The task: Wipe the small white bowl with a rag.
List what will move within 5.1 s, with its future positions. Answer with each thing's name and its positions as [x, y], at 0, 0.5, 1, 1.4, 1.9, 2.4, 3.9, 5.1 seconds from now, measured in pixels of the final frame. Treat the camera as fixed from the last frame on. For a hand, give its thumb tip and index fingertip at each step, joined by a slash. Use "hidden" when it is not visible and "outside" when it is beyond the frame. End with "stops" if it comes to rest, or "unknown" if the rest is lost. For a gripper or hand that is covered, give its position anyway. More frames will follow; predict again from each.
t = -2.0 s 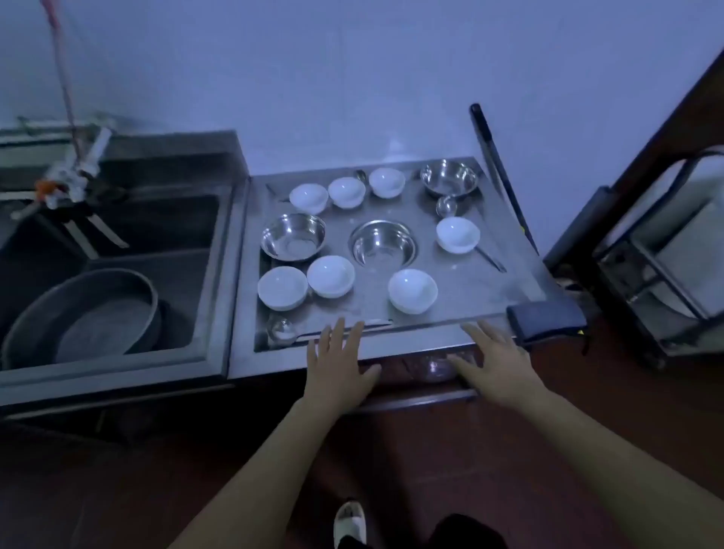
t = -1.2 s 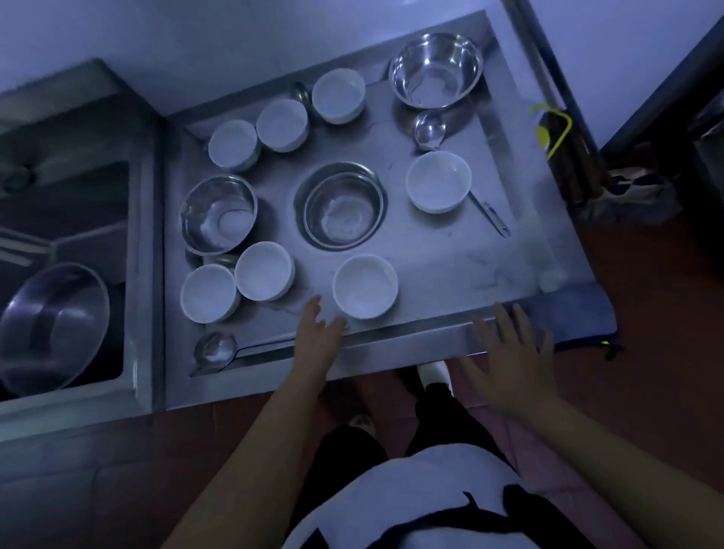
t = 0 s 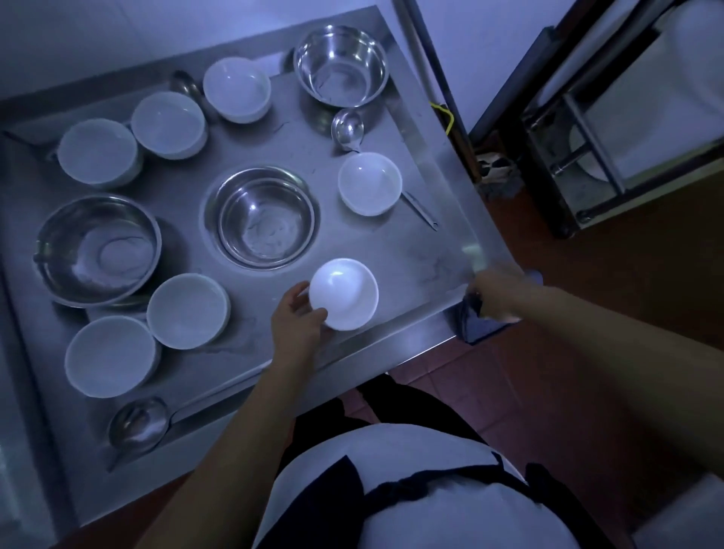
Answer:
small white bowl: [344, 294] [380, 275] [415, 268] [432, 304] [428, 288] [412, 285] [426, 262] [361, 299]
dark gray rag: [493, 309] [482, 330] [534, 314] [473, 298] [454, 294] [442, 265] [436, 263] [364, 280]
left hand: [325, 317]/[313, 286] [354, 292]/[349, 255] [389, 297]/[386, 239] [417, 338]/[412, 279] [402, 344]/[401, 265] [386, 317]/[405, 245] [363, 299]/[383, 184] [305, 333]/[333, 231]
right hand: [482, 306]/[478, 310] [503, 329]/[501, 321] [611, 332]/[598, 306] [482, 331]/[501, 293] [442, 314]/[495, 293] [461, 285]/[464, 254] [501, 347]/[460, 280] [398, 316]/[366, 325]

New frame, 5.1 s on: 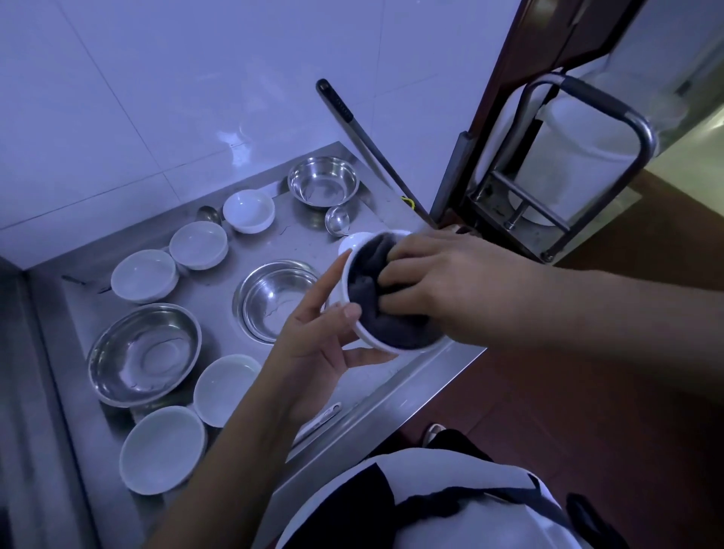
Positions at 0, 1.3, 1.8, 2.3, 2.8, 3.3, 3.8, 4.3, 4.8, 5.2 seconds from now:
small white bowl: [393, 292] [387, 317] [429, 326] [454, 286] [479, 291] [493, 260] [550, 231] [557, 176] [613, 32] outside
dark gray rag: [388, 293] [491, 318] [478, 327] [450, 345] [492, 335] [531, 237] [559, 219] [550, 117] outside outside
left hand: [364, 312]/[363, 255] [368, 333]/[356, 290] [397, 344]/[395, 287] [410, 334]/[430, 329] [441, 340]/[445, 339] [582, 267]/[504, 224] [588, 273]/[567, 222] [572, 195]/[547, 137] outside outside
right hand: [421, 299]/[400, 312] [519, 296]/[508, 288] [467, 317]/[469, 289] [467, 311]/[468, 292] [501, 309]/[507, 286] [520, 275]/[522, 237] [572, 258]/[565, 220] [570, 144]/[535, 114] [598, 2]/outside [539, 17]/outside

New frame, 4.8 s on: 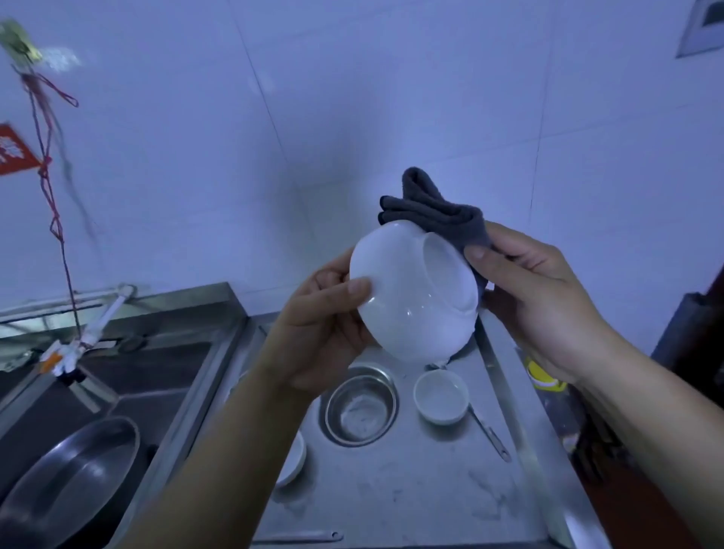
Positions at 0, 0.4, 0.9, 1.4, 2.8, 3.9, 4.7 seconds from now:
small white bowl: [413, 291] [404, 238] [383, 228] [424, 279] [388, 300] [475, 413] [508, 370]
dark gray rag: [439, 217] [455, 233] [426, 245] [460, 281] [471, 349] [522, 443] [543, 369]
left hand: [381, 279]/[407, 244] [368, 225]/[379, 214] [406, 250]/[392, 215] [426, 285]/[424, 242] [383, 287]/[384, 275] [429, 400]/[424, 353] [497, 426]/[484, 338]
right hand: [473, 254]/[440, 235] [468, 248]/[453, 218] [429, 263]/[426, 229] [461, 267]/[443, 254] [496, 301]/[474, 289] [518, 422]/[514, 391] [532, 438]/[524, 395]

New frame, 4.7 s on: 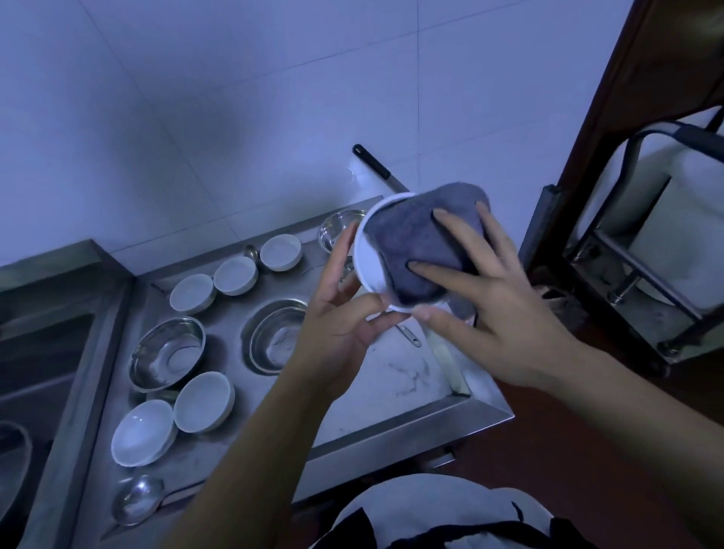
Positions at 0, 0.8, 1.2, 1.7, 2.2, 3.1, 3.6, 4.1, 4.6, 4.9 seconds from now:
small white bowl: [399, 251] [405, 305] [390, 277] [372, 345] [359, 417] [386, 373] [374, 372] stops
dark gray rag: [428, 242] [401, 266] [415, 283] [374, 313] [403, 380] [404, 535] [328, 459] [232, 421] [257, 445] [208, 447]
left hand: [394, 303]/[376, 227] [376, 330]/[394, 248] [388, 334]/[349, 275] [340, 377]/[345, 315] [319, 425]/[334, 396] [361, 379]/[366, 368] [299, 516]/[329, 451] [211, 434]/[233, 394] [236, 451]/[242, 427] [179, 449]/[189, 405]
right hand: [422, 302]/[416, 272] [419, 262]/[411, 243] [413, 284]/[445, 269] [388, 309]/[380, 294] [410, 383]/[409, 361] outside/[410, 529] [328, 478]/[354, 462] [237, 429]/[253, 381] [278, 455]/[275, 428] [227, 436]/[218, 428]

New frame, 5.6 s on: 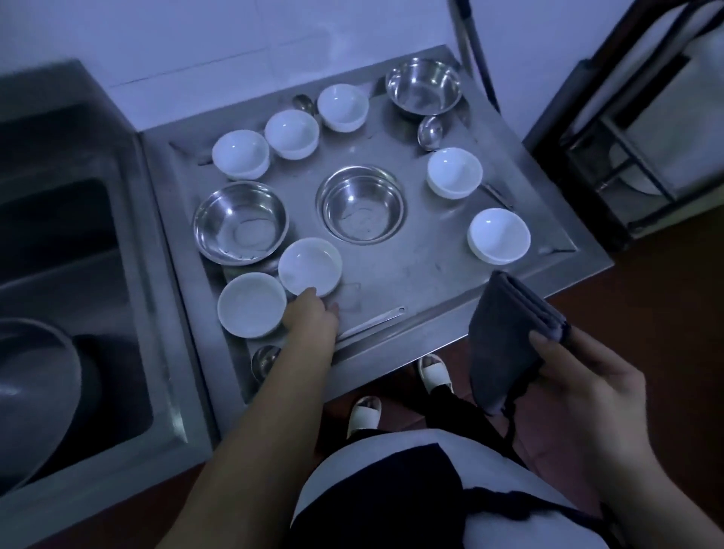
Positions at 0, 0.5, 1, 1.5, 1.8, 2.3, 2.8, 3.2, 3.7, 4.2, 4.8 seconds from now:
dark gray rag: [511, 337] [511, 366] [445, 311] [444, 230] [465, 115] [411, 197] [452, 223] [458, 241] [457, 209] [434, 215] [432, 201]
small white bowl: [310, 267] [324, 263] [318, 208] [332, 169] [379, 189] [400, 199] [436, 208] [439, 244] [439, 193] [419, 195] [419, 209]
left hand: [318, 289]/[309, 289] [318, 280]/[325, 286] [300, 244]/[285, 216] [324, 204]/[295, 174] [369, 206]/[356, 189] [385, 231]/[378, 186] [419, 245]/[412, 179] [415, 269]/[432, 205] [423, 229]/[404, 149] [400, 239]/[391, 167] [403, 231]/[410, 160]
right hand: [536, 341]/[525, 320] [541, 371]/[533, 349] [474, 297]/[466, 286] [468, 210]/[457, 198] [534, 80]/[514, 72] [418, 235]/[405, 231] [427, 229]/[477, 226] [471, 263]/[487, 228] [445, 210]/[472, 197] [425, 221]/[449, 221] [468, 195]/[450, 173]

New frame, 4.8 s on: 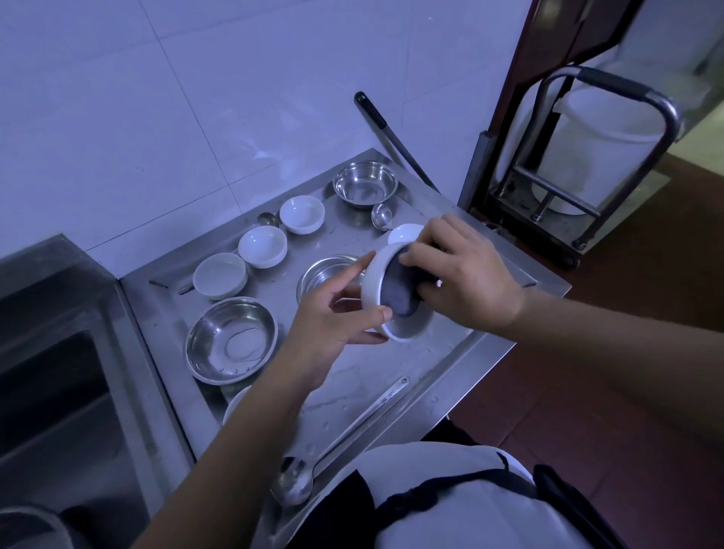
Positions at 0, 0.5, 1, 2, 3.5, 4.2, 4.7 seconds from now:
dark gray rag: [404, 283] [406, 294] [439, 319] [458, 317] [424, 286] [414, 246] [426, 262]
small white bowl: [396, 292] [392, 281] [384, 300] [416, 329] [382, 300] [403, 311] [367, 274]
left hand: [389, 315]/[377, 256] [387, 318]/[367, 257] [377, 329]/[358, 278] [392, 355]/[386, 300] [427, 322]/[434, 285] [400, 325]/[404, 277] [338, 276]/[348, 255]
right hand: [432, 271]/[412, 259] [396, 291]/[410, 293] [458, 332]/[456, 310] [448, 304]/[438, 292] [427, 316]/[429, 272] [434, 259]/[411, 264] [430, 295]/[415, 265]

